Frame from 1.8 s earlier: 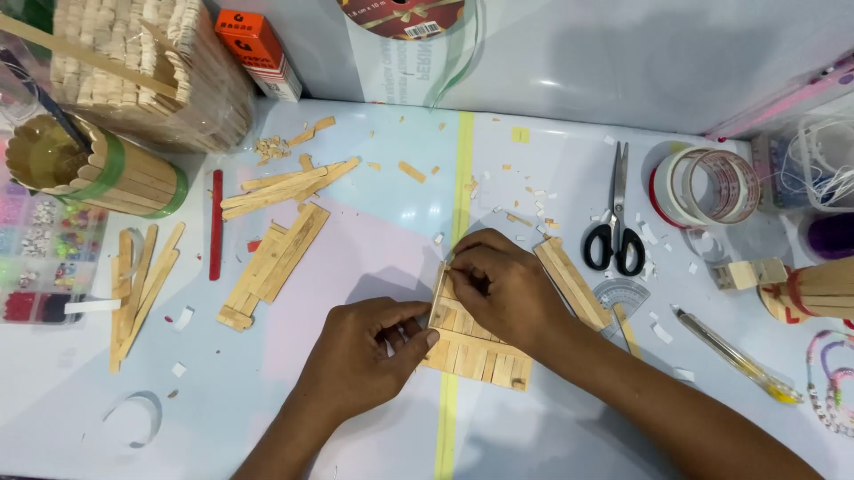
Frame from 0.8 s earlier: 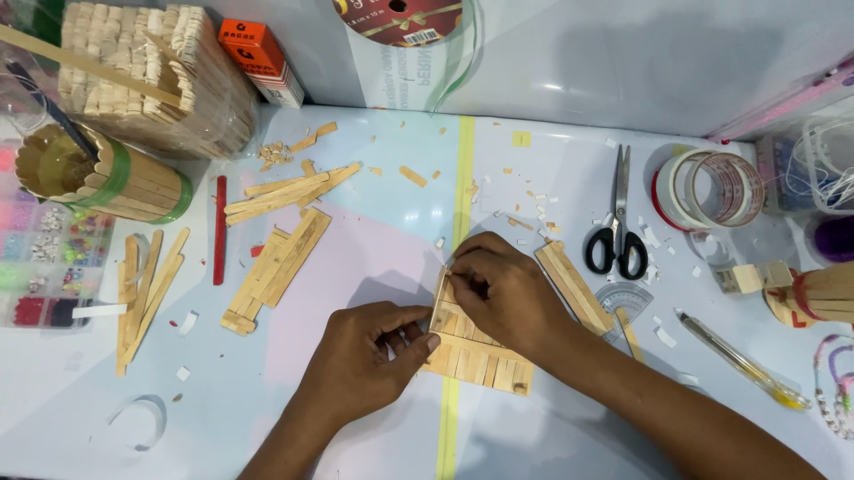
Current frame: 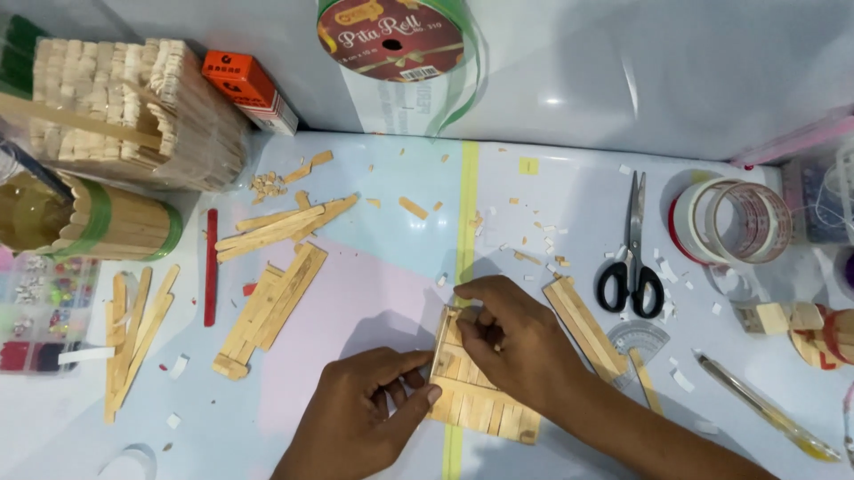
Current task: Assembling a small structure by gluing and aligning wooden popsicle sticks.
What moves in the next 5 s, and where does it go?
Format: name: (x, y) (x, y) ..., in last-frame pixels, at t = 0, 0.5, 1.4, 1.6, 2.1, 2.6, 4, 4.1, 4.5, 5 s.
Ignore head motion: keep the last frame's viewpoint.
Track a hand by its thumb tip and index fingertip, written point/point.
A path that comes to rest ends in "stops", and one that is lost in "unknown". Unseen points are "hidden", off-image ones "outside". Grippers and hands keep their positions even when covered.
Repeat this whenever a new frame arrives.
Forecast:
narrow popsicle stick strip: (440, 344) (438, 325) (439, 324) (438, 324) (437, 323) (436, 323) (430, 327) stops
right hand: (465, 324)/(457, 296) (455, 318)/(454, 306) (452, 311)/(454, 305) stops

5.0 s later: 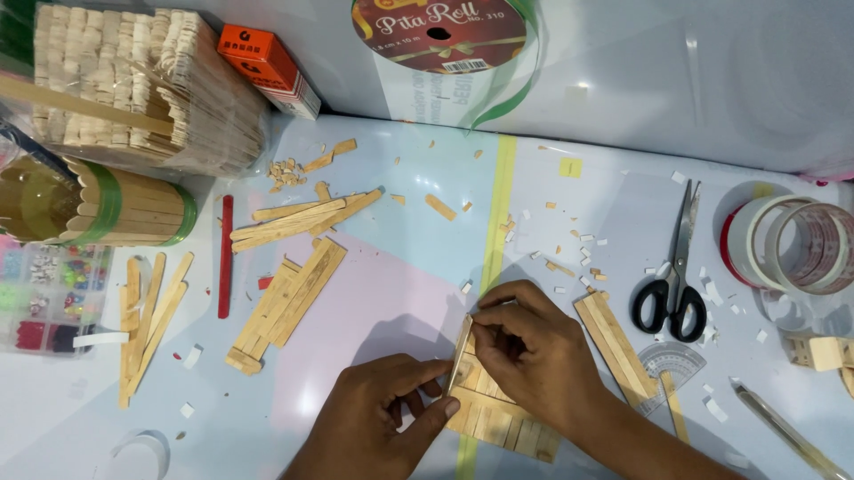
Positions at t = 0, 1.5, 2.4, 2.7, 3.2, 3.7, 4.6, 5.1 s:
square popsicle stick panel: (502, 404) (506, 394) (529, 394) (538, 407) (538, 409) (539, 412) (554, 409) (548, 407)
narrow popsicle stick strip: (459, 355) hidden hidden (418, 360) stops
left hand: (455, 405)/(458, 371) (456, 345)/(471, 321) (481, 368)/(490, 340) (493, 399)/(493, 361) (488, 391)/(488, 375) (481, 380)/(482, 372) (489, 386)/(487, 349) (490, 384)/(495, 361)
right hand: (474, 328)/(472, 322) (556, 371)/(553, 333) (591, 361)/(585, 351) (611, 384)/(606, 375) (613, 402)/(610, 388) (605, 407)/(604, 388) (622, 373)/(608, 357) (608, 369)/(610, 370)

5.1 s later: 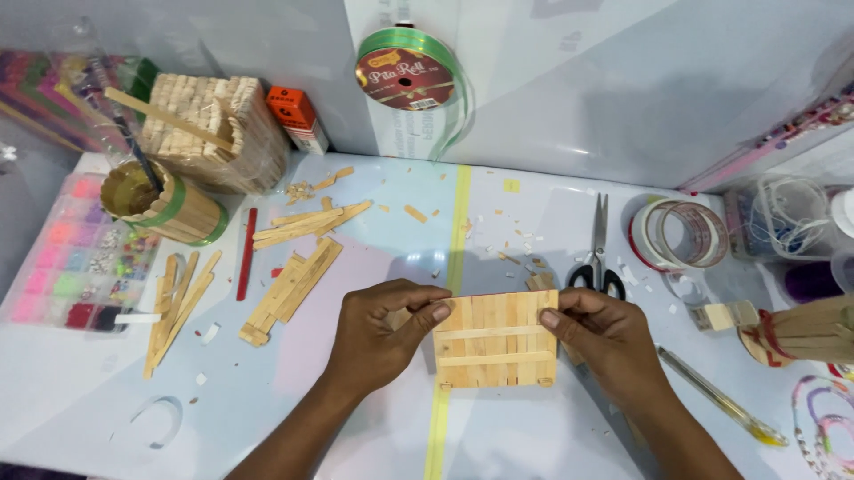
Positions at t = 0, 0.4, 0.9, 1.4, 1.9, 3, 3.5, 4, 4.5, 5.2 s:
square popsicle stick panel: (495, 340) (499, 340) (501, 338) (510, 344) (519, 347) (521, 368) (524, 385) (533, 389) (529, 384) (527, 380)
left hand: (446, 308)/(450, 296) (448, 307)/(454, 295) (447, 311)/(448, 280) (442, 312)/(448, 279) (445, 314)/(446, 280) (487, 390)/(487, 347) (488, 392)/(484, 353) (490, 392)/(486, 356) (490, 394)/(485, 354) (489, 398)/(487, 354)
right hand: (543, 318)/(545, 320) (542, 314)/(543, 320) (547, 308)/(539, 305) (550, 304)/(540, 307) (546, 300)/(535, 304) (535, 313)/(518, 303) (512, 327)/(490, 316) (503, 334)/(485, 327) (509, 327)/(490, 314) (514, 319)/(498, 307)

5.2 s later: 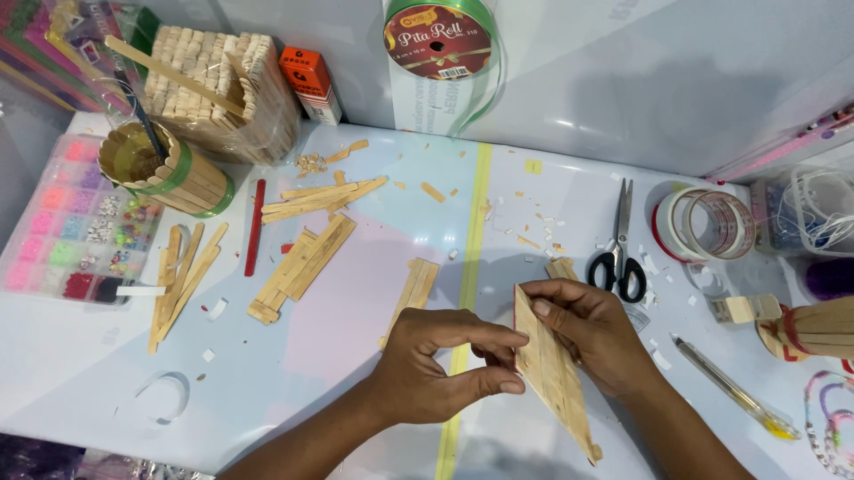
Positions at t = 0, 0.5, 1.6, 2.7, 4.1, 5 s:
square popsicle stick panel: (554, 369) (550, 361) (518, 281) (536, 268) (479, 249) (470, 247)
left hand: (522, 389)/(522, 343) (508, 355)/(522, 320) (489, 310)/(487, 252) (495, 317)/(486, 253) (497, 315)/(486, 317) (498, 309)/(491, 292)
right hand: (536, 305)/(518, 293) (542, 297)/(529, 282) (485, 359)/(486, 340) (499, 344)/(499, 330) (507, 316)/(515, 317) (505, 310)/(513, 308)

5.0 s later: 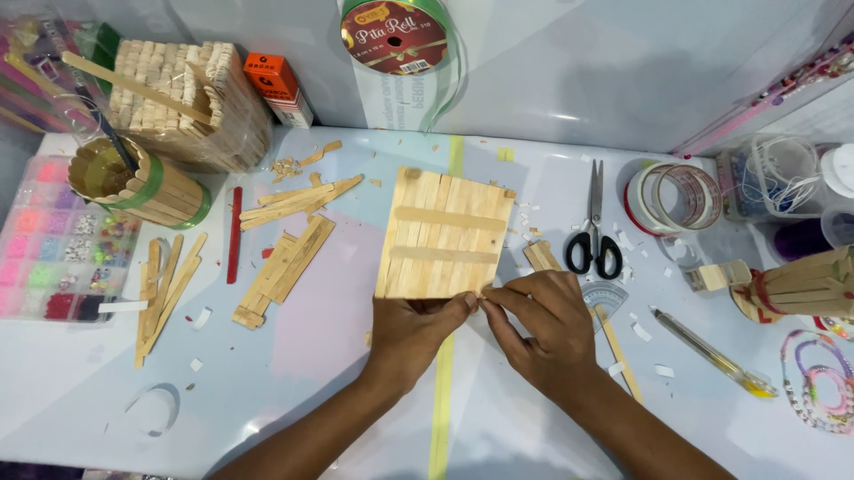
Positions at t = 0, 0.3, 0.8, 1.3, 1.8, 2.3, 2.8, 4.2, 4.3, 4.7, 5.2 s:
square popsicle stick panel: (444, 239) (444, 228) (447, 232) (449, 234) (447, 228) (461, 233) (457, 235) (521, 360) (523, 359) (507, 324) (485, 348)
left hand: (476, 297)/(469, 282) (471, 291)/(462, 278) (475, 295)/(462, 270) (475, 297)/(467, 284) (470, 292)/(457, 281) (479, 299)/(456, 273) (479, 297)/(469, 277) (448, 400)/(450, 384) (451, 397)/(466, 377) (453, 363)/(454, 299) (430, 263)/(442, 259)
right hand: (483, 297)/(489, 294) (480, 301)/(488, 293) (482, 302)/(490, 299) (485, 304)/(492, 303) (483, 307)/(489, 297) (492, 300)/(487, 303) (490, 303)/(492, 312) (553, 238)/(539, 234) (525, 234)/(514, 235) (442, 252)/(427, 242) (439, 258)/(430, 249)

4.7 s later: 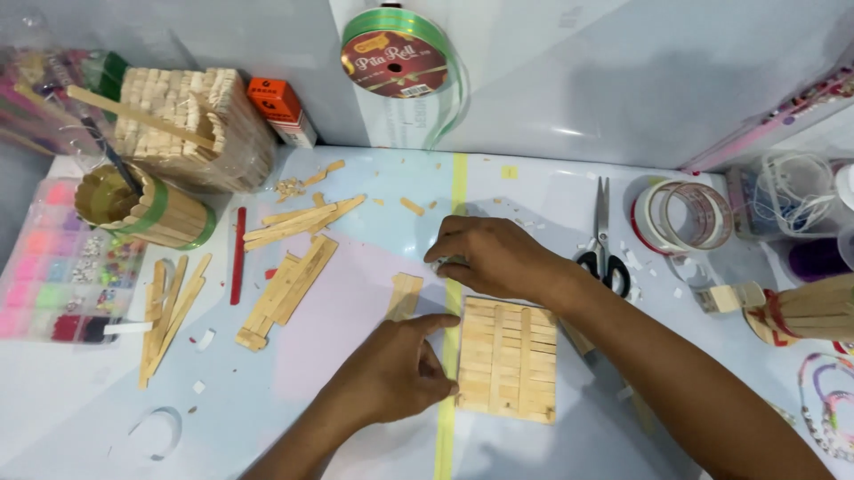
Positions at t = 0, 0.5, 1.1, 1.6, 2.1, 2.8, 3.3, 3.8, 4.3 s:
square popsicle stick panel: (507, 359) (484, 383) stops
clear and yellow craft knife: (723, 388) (723, 388) (723, 388) (723, 388) (613, 367) (426, 331) (410, 318) (408, 307) (406, 304)
tiny wood piece with white tape: hidden (432, 281) (462, 341) (430, 307) (429, 301) (411, 303) (407, 300) (402, 299) (399, 299)
left hand: (454, 389)/(456, 321) (430, 288)/(443, 282) (469, 340)/(466, 342) (423, 309)/(441, 301) (424, 304)/(438, 295) (405, 308)/(420, 289) (399, 304)/(416, 288) (395, 301)/(416, 288) (393, 301)/(413, 289)
right hand: (443, 272)/(429, 263) (438, 284)/(430, 276) (463, 351)/(468, 333) (669, 344)/(674, 320) (698, 342)/(699, 322) (452, 350)/(426, 318) (431, 334)/(412, 313) (425, 326)/(407, 304) (426, 325)/(410, 304)

